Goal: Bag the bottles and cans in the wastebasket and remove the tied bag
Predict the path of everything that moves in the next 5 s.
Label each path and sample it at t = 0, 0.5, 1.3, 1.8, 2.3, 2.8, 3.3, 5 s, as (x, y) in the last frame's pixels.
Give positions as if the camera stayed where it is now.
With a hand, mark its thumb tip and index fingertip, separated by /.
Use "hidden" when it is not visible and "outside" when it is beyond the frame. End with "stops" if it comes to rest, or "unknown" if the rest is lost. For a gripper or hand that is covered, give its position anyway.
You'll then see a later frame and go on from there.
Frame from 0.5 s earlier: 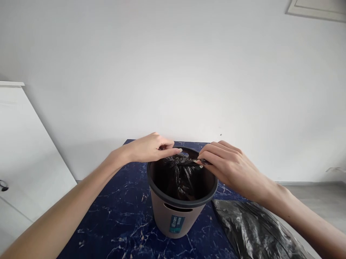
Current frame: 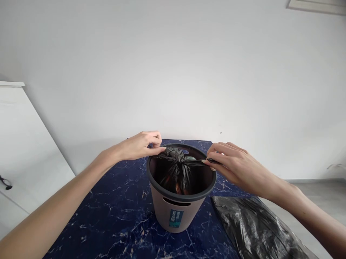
filled black trash bag: (180, 176) (180, 174) (177, 172) (238, 120) (234, 164) (222, 169) (218, 169) (218, 169)
brown plastic wastebasket: (179, 194) (179, 194) (179, 194) (179, 192) (180, 188) (166, 178) (163, 175) (152, 163)
empty black bin liner: (254, 229) (254, 229) (254, 229) (254, 229) (254, 229) (254, 229) (254, 229) (193, 206)
left hand: (167, 149)/(151, 153) (161, 145)/(145, 154) (159, 158)/(157, 136) (178, 204)/(170, 170) (180, 195)/(173, 194) (170, 180)/(166, 180) (163, 177)/(160, 174) (160, 184)/(157, 194)
right hand: (208, 162)/(209, 167) (209, 160)/(215, 167) (184, 149)/(183, 151) (264, 98)/(273, 101) (249, 152)/(253, 159) (238, 167)/(238, 169) (261, 198)/(261, 194) (200, 203)/(194, 182)

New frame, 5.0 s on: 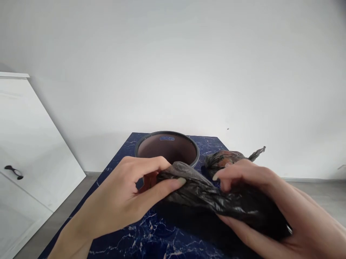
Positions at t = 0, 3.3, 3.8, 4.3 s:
empty black bin liner: (222, 205) (190, 225) (201, 206) (214, 210)
left hand: (178, 179)/(174, 190) (202, 194)/(194, 211) outside/(225, 257) (197, 172)/(194, 190)

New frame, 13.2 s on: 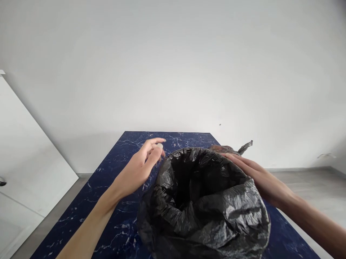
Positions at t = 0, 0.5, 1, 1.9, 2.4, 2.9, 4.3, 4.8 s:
brown plastic wastebasket: (205, 209) (209, 209) (207, 209) (209, 212) (213, 212) (208, 211) (285, 192) (280, 192)
empty black bin liner: (204, 203) (208, 204) (206, 204) (212, 210) (215, 210) (208, 203) (295, 174) (286, 175)
left hand: (163, 152)/(166, 144) (163, 248)/(186, 151) (156, 188)/(163, 161) outside/(192, 213) outside/(194, 173) outside/(178, 141) (181, 192)/(177, 155) (178, 191)/(179, 168)

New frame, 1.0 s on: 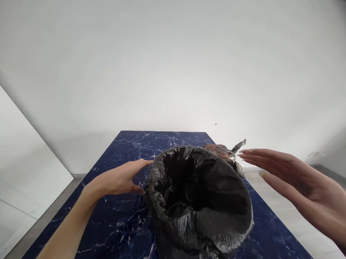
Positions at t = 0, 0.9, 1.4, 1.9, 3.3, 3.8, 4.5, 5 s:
filled black trash bag: (221, 153) (221, 153) (221, 153) (221, 153) (221, 153) (221, 153) (204, 158) (199, 158)
brown plastic wastebasket: (198, 205) (201, 208) (204, 208) (201, 207) (274, 188) (269, 189) stops
empty black bin liner: (198, 200) (203, 206) (206, 206) (201, 200) (283, 172) (275, 173) stops
left hand: (150, 186)/(158, 160) outside/(181, 208) outside/(185, 171) (178, 251)/(170, 140) (174, 189)/(171, 154) (171, 189)/(173, 166) (147, 177)/(148, 174) (144, 180)/(146, 178)
right hand: (261, 184)/(248, 156) (190, 202)/(188, 197) (177, 187)/(175, 187) (229, 167)/(205, 162) (279, 195)/(284, 175) (198, 181)/(198, 166) (203, 175)/(210, 161) (201, 177)/(205, 163)

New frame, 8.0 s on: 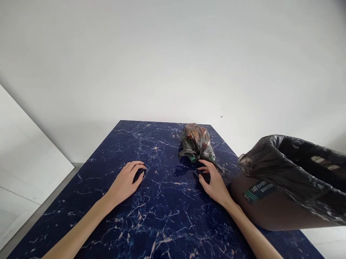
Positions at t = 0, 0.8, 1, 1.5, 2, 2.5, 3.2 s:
filled black trash bag: (196, 143) (198, 144) (198, 144) (201, 145) (199, 146) (189, 154) (180, 164)
left hand: (144, 173)/(146, 170) (144, 173)/(146, 171) (144, 173)/(146, 170) (144, 173)/(147, 171) (145, 173)/(147, 171) (150, 179)/(154, 174) (155, 184)/(160, 180)
right hand: (201, 173)/(199, 161) (200, 173)/(197, 167) (198, 175)/(194, 171) (197, 173)/(194, 167) (194, 175)/(191, 165) (182, 196)/(173, 181) (176, 203)/(174, 198)

